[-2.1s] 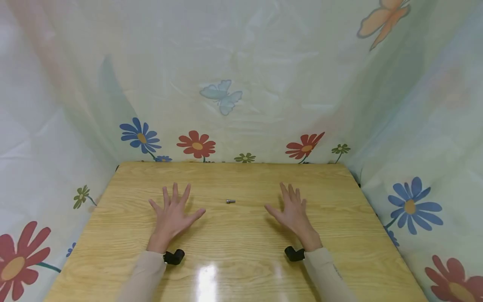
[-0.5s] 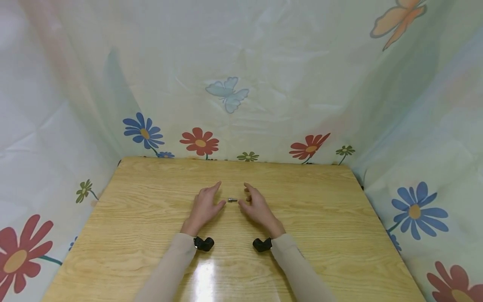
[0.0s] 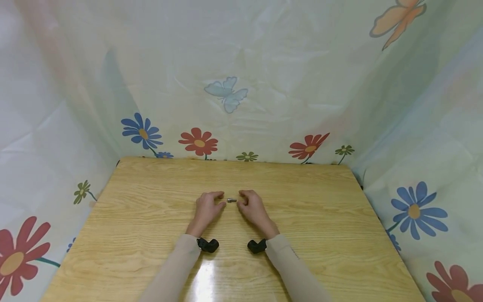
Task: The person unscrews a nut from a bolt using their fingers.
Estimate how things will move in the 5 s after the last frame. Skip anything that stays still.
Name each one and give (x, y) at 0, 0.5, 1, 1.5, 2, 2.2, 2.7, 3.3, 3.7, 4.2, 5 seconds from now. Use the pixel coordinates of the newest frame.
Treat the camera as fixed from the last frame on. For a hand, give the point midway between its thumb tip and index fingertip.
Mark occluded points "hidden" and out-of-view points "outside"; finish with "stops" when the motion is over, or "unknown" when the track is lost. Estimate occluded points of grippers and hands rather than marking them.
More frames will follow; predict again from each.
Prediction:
left hand: (236, 197) (240, 200) (242, 202) (241, 202) (240, 203) (240, 204) (240, 203) (242, 205) (242, 207) stops
right hand: (249, 197) (247, 200) (245, 203) (244, 203) (244, 204) (245, 205) (246, 205) (247, 207) stops

